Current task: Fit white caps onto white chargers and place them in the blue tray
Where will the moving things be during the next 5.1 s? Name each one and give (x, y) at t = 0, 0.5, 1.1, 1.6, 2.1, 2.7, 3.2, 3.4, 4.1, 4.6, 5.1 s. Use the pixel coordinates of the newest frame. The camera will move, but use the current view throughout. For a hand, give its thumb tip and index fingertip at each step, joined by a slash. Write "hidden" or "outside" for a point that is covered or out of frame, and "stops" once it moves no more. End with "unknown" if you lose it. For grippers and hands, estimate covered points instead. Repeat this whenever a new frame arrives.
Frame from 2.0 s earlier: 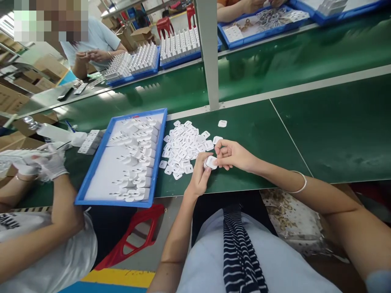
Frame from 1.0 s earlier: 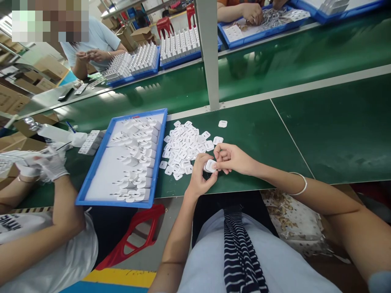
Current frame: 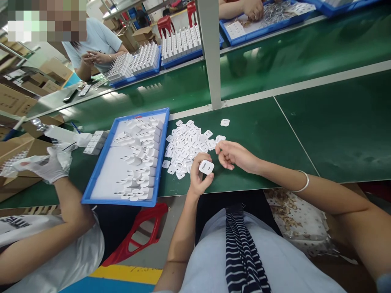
white charger: (205, 168) (200, 177) (149, 197) (114, 198) hidden hidden hidden hidden hidden hidden hidden
white square cap: (206, 167) (201, 178) (151, 196) hidden hidden hidden hidden hidden hidden hidden hidden
white charger: hidden hidden hidden hidden hidden hidden hidden hidden hidden outside (314, 87)
left hand: (215, 174)/(211, 162) (198, 167)/(206, 172) (133, 192)/(156, 188) (115, 195)/(116, 193) (122, 193)/(124, 187) (135, 175)/(140, 183) (139, 169)/(141, 147) (136, 175)/(142, 157) (149, 168)/(151, 154) (212, 173)/(216, 169) (209, 174)/(210, 168)
right hand: (218, 144)/(219, 153) (219, 143)/(221, 153) (221, 148)/(224, 155) (219, 154)/(224, 159) (220, 154)/(226, 160) (218, 156)/(223, 160) (218, 158)/(222, 160) (218, 159)/(222, 160) (216, 154)/(221, 157) (282, 93)/(284, 90) (302, 96)/(306, 92)

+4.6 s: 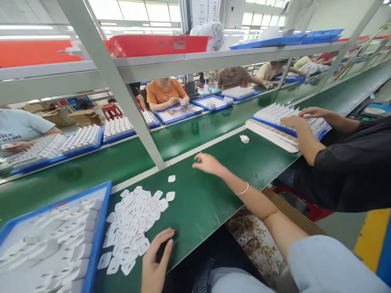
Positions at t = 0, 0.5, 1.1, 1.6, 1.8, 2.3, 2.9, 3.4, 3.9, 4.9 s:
white charger: (244, 139) (215, 151) (151, 257) (149, 261) (146, 264) (154, 252) (157, 253) (160, 250) (161, 249) (150, 267)
white square cap: hidden hidden hidden hidden (159, 202) (163, 229) (161, 244) (164, 244) (166, 243) (154, 263)
left hand: (173, 244)/(176, 237) (170, 248)/(169, 239) (157, 251)/(155, 236) (157, 254)/(154, 238) (158, 254)/(152, 239) (168, 250)/(157, 242) (172, 252)/(159, 244) (174, 252)/(162, 241) (175, 252)/(163, 240) (159, 258)/(158, 256)
right hand: (204, 155)/(205, 153) (214, 155)/(216, 151) (160, 209)/(157, 206) (152, 210)/(153, 204) (159, 203)/(160, 204) (161, 230)/(162, 225) (162, 243)/(159, 238) (164, 244)/(166, 232) (167, 244)/(169, 231) (163, 215)/(167, 226)

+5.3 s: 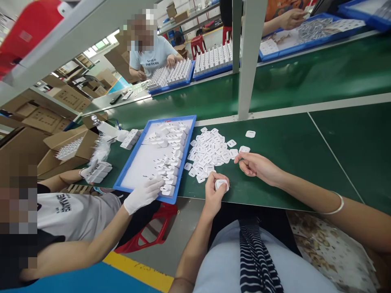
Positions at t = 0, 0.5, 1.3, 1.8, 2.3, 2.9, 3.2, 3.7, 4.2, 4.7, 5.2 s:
white charger: hidden hidden hidden hidden hidden hidden hidden outside outside (224, 176) (213, 177)
left hand: (227, 182)/(223, 182) (180, 141)/(170, 133) (167, 151)/(166, 152) (164, 161)/(165, 168) (162, 180)/(163, 181) (165, 186)/(167, 188) (165, 174)/(165, 185) (230, 182)/(232, 183) (230, 177)/(232, 180) (231, 176)/(227, 168) (227, 176)/(220, 173)
right hand: (238, 152)/(237, 163) (239, 152)/(238, 162) (234, 161)/(236, 166) (233, 164)/(235, 168) (232, 168)/(236, 172) (231, 170)/(235, 174) (231, 171)/(235, 175) (257, 129)/(256, 130) outside (229, 167)/(230, 164) (232, 147)/(231, 140)

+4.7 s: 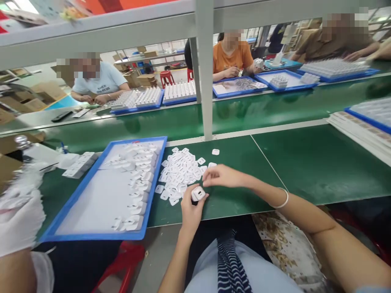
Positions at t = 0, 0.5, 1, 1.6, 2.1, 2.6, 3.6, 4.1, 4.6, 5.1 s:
white charger: (198, 195) (188, 197) (190, 200) (198, 204) (200, 206) (201, 207) (197, 220) (195, 227) (197, 223) hidden
white square cap: hidden (201, 162) (200, 177) (204, 200) (205, 202) (206, 203) (199, 220) (196, 227) (199, 223) hidden
left hand: (205, 194)/(201, 186) (201, 194)/(194, 192) (200, 201)/(192, 192) (210, 209)/(205, 193) (212, 210)/(207, 193) (213, 211)/(209, 196) (212, 220)/(208, 211) (206, 220)/(208, 220) (190, 216)/(210, 218) (104, 210)/(96, 210)
right hand: (202, 185)/(203, 182) (204, 166)/(202, 160) (200, 179)/(196, 173) (205, 199)/(196, 198) (205, 201)/(201, 199) (208, 203)/(210, 200) (207, 170)/(209, 177) (203, 175)/(207, 181) (211, 180)/(212, 189) (226, 174)/(225, 182)

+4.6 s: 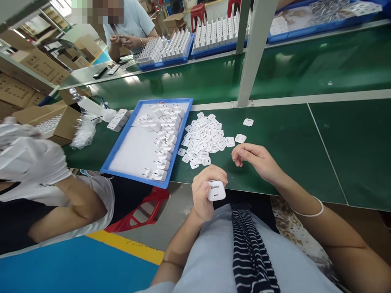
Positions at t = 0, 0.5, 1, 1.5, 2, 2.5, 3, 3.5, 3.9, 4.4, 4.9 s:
white charger: hidden hidden hidden hidden hidden (159, 138) (143, 168) hidden hidden hidden hidden
white charger: hidden hidden hidden hidden hidden hidden hidden hidden hidden (141, 121) (159, 136)
left hand: (208, 183)/(229, 188) (132, 159)/(127, 157) (152, 160)/(150, 169) (165, 140)/(162, 140) (158, 152)/(156, 164) (157, 142)/(157, 137) (142, 166)/(153, 161) (163, 130)/(166, 120) (154, 155)/(155, 152) (146, 129)/(145, 113) (158, 139)/(159, 134)
right hand: (236, 150)/(234, 160) (255, 147)/(251, 156) (253, 149)/(248, 158) (253, 150)/(249, 157) (250, 153)/(248, 159) (251, 151)/(249, 157) stops

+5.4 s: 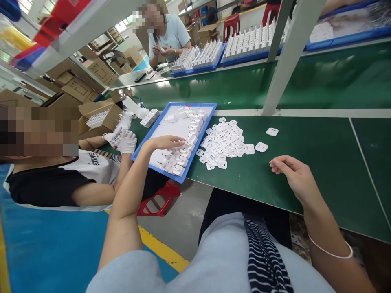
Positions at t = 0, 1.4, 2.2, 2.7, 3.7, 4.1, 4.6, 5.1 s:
white charger: hidden hidden (187, 111) (181, 136) hidden hidden hidden hidden
left hand: (186, 143)/(186, 142) (172, 142)/(171, 141) (189, 118)/(191, 106) (179, 139)/(185, 133) (192, 122)/(194, 116) (183, 131)/(189, 126) (196, 113)/(196, 111) (188, 124)/(186, 127)

